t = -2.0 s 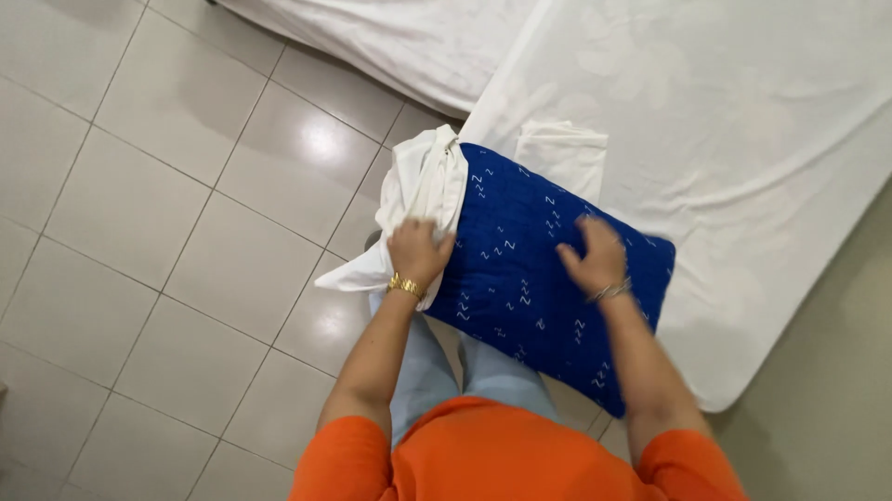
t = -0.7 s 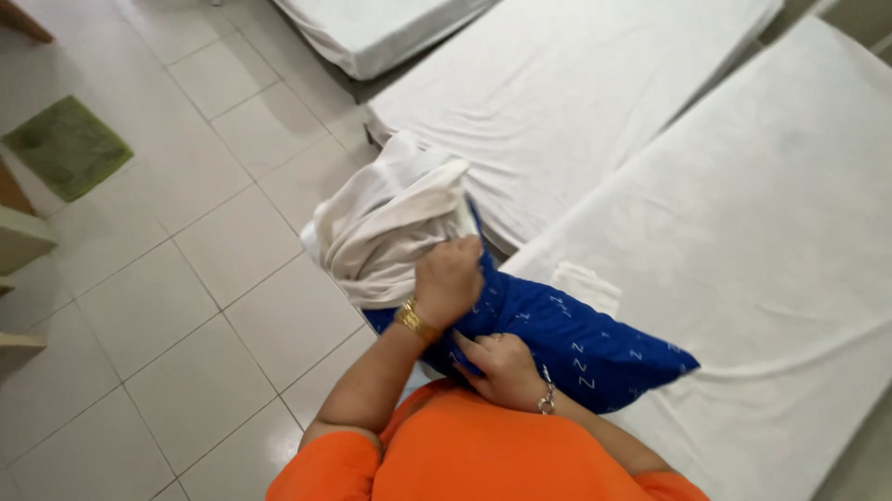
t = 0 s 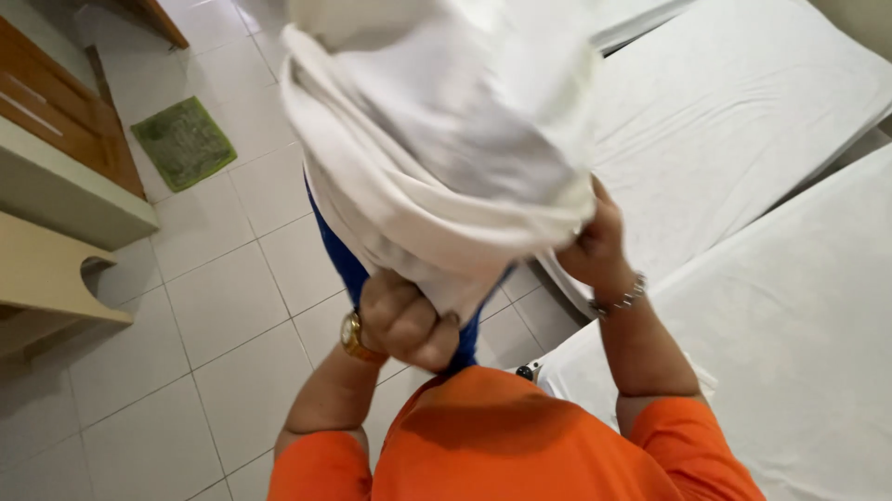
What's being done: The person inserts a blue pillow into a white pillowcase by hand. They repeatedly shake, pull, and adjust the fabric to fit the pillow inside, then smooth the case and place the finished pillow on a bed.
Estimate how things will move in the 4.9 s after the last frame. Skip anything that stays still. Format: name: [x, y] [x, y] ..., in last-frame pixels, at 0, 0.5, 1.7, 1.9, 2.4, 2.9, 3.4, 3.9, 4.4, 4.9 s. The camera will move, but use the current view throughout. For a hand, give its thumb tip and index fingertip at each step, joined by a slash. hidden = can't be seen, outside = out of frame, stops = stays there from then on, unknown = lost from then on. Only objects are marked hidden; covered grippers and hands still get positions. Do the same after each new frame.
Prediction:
blue patterned pillow: [341, 257] [334, 256] [400, 104] [473, 138] [433, 211] [593, 367] [681, 451] [699, 466] [677, 468] [660, 469]
white pillowcase: [446, 139] [414, 144] [472, 25] [451, 28] [549, 174] [692, 264] [722, 335] [686, 338] [680, 345] [677, 334]
left hand: [454, 302]/[447, 320] [430, 265]/[421, 272] [473, 125]/[462, 125] [414, 93]/[403, 83] [487, 279]/[489, 265] [598, 288]/[605, 266] [671, 425]/[667, 416] [670, 441]/[654, 441] [625, 348]/[630, 339] [656, 389]/[642, 339]
right hand: [557, 217]/[555, 203] [491, 181]/[502, 142] [513, 53]/[528, 29] [502, 81]/[521, 58] [571, 213]/[585, 193] [709, 338]/[701, 310] [753, 389]/[746, 372] [732, 393]/[722, 370] [699, 404]/[696, 381] [705, 413]/[695, 387]

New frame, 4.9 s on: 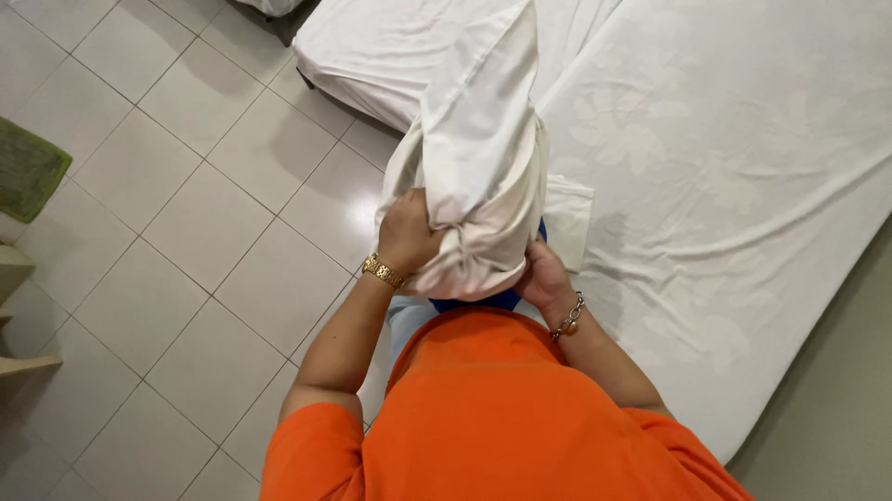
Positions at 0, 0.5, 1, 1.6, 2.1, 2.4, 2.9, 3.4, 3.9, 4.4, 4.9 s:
blue patterned pillow: [488, 302] [511, 314] [475, 290] [424, 258] [434, 225] [441, 227] [453, 212] [463, 178] [474, 141] [460, 175] [429, 192]
white pillowcase: [471, 174] [485, 198] [533, 265] [535, 206] [532, 220] [540, 224] [547, 218] [564, 270] [625, 242] [546, 282] [534, 295]
left hand: [457, 235]/[432, 193] [407, 247]/[418, 210] [436, 306]/[453, 281] [502, 296]/[502, 247] [441, 261]/[442, 254] [449, 261]/[450, 259] [439, 266]/[435, 257] [520, 198]/[531, 205] [517, 264]/[531, 258] [444, 226]/[438, 239] [499, 213]/[485, 199]
right hand: [523, 237]/[515, 217] [541, 270]/[555, 251] [595, 188]/[594, 180] [576, 229]/[580, 236] [620, 239]/[630, 232] [567, 291]/[580, 282] [605, 298]/[613, 259] [633, 184]/[649, 160] [713, 285]/[726, 268] [595, 338]/[614, 315] [567, 345]/[569, 331]

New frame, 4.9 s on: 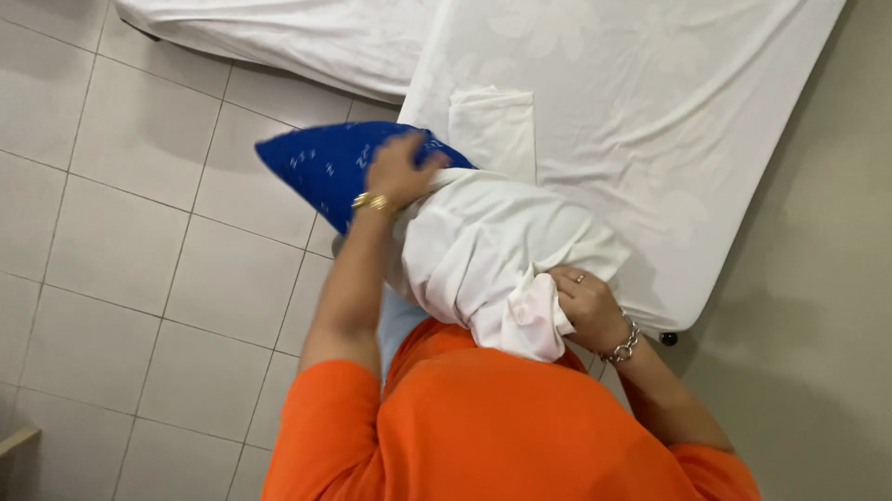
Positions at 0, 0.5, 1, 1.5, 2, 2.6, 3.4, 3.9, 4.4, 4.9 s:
blue patterned pillow: [348, 167] [448, 115] [446, 134] [449, 127] [434, 132] [431, 146] [354, 179] [457, 188] [417, 210] [462, 160]
white pillowcase: [502, 250] [615, 209] [551, 222] [641, 211] [564, 228] [577, 242] [533, 230] [576, 290] [572, 251] outside
left hand: [438, 163]/[417, 148] [429, 194]/[428, 206] [451, 199]/[447, 202] [536, 182]/[530, 174] [447, 175]/[451, 183] [481, 190]/[473, 201] [426, 200]/[389, 175] [544, 273]/[542, 275] [511, 316]/[515, 299] [300, 175]/[293, 150]
right hand: [548, 298]/[547, 282] [661, 317]/[667, 295] [552, 270]/[552, 254] [568, 299]/[567, 278] [580, 298]/[581, 266] [588, 311]/[643, 266] [643, 284]/[632, 257] [547, 173]/[562, 184] [548, 148]/[546, 142] [633, 99]/[614, 76]

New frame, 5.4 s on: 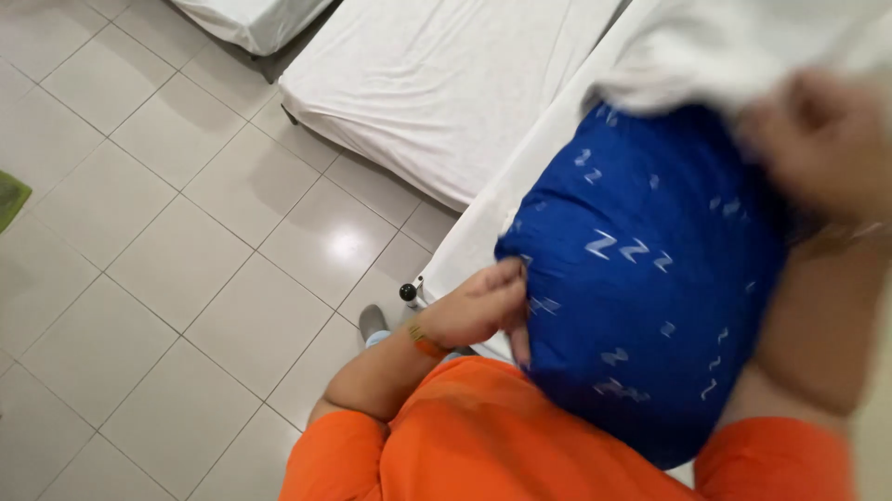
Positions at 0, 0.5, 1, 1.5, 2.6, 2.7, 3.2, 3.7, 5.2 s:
blue patterned pillow: [641, 271] [494, 327] [447, 302] [364, 267] [241, 216] [218, 206] [77, 138] outside outside
white pillowcase: [725, 49] [454, 184] [404, 163] [251, 119] hidden hidden hidden hidden outside
left hand: [515, 282]/[539, 282] [465, 237]/[456, 216] [407, 204]/[395, 187] [272, 189]/[251, 189] [154, 257]/[166, 248] [129, 249]/[156, 246] outside outside outside
right hand: [735, 124]/[739, 113] [504, 220]/[500, 207] [432, 198]/[422, 186] [416, 153]/[404, 128] [316, 167]/[313, 167] [287, 140]/[285, 138] [184, 79]/[175, 63] [65, 93]/[54, 70] outside

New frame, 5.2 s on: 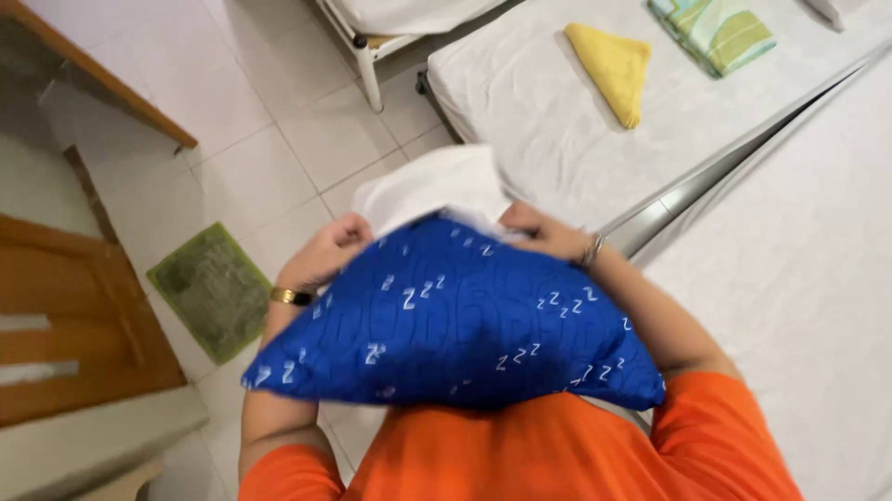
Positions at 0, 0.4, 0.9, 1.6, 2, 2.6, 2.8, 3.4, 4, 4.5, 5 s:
blue patterned pillow: [453, 317] [430, 203] [388, 99] outside outside outside outside outside outside outside outside
white pillowcase: [432, 185] [413, 117] outside outside outside outside outside outside outside outside outside
left hand: [365, 241]/[366, 240] [371, 109]/[372, 118] outside outside outside outside outside outside outside outside outside
right hand: [510, 243]/[495, 228] [469, 140]/[460, 137] [422, 37]/[414, 12] outside outside outside outside outside outside outside outside

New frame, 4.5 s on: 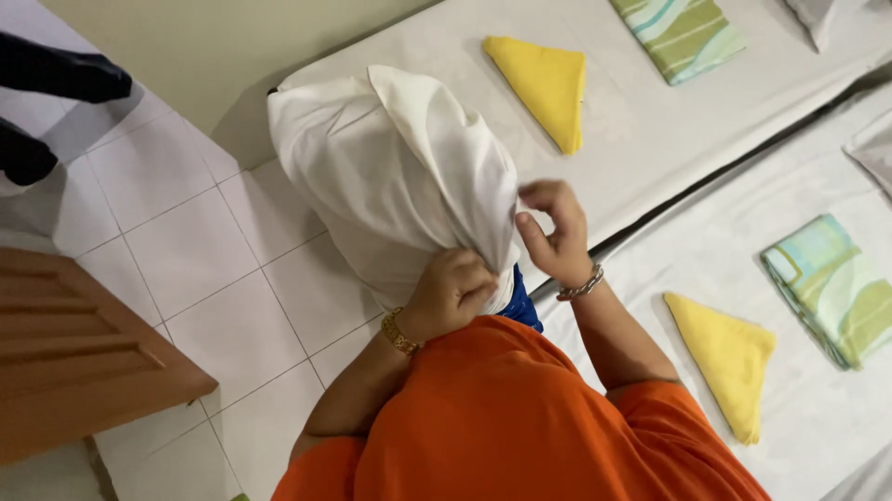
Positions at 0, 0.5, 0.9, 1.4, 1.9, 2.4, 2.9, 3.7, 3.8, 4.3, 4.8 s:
blue patterned pillow: [520, 306] [506, 299] [386, 278] [397, 270] [409, 262] [412, 281] [392, 259] [406, 284] [398, 274] [414, 255] hidden
white pillowcase: [404, 181] [416, 177] [459, 185] [516, 217] [535, 222] [513, 206] [539, 213] [502, 223] [503, 219] [523, 222] [519, 242]
left hand: [496, 288]/[489, 287] [455, 230]/[440, 222] [558, 280]/[553, 275] [495, 222]/[488, 215] [497, 285]/[490, 279] [413, 233]/[414, 233] [480, 218]/[466, 225] [400, 255]/[401, 246] [389, 245]/[389, 229] [433, 140]/[432, 141] [470, 211]/[468, 201]
right hand: [514, 212]/[522, 197] [550, 199]/[539, 193] [578, 225]/[561, 215] [572, 291]/[554, 285] [681, 270]/[689, 263] [473, 291]/[470, 284] [516, 203]/[522, 186] [548, 219]/[559, 177] [551, 228]/[560, 184] [542, 284]/[553, 255] [543, 287]/[541, 279]

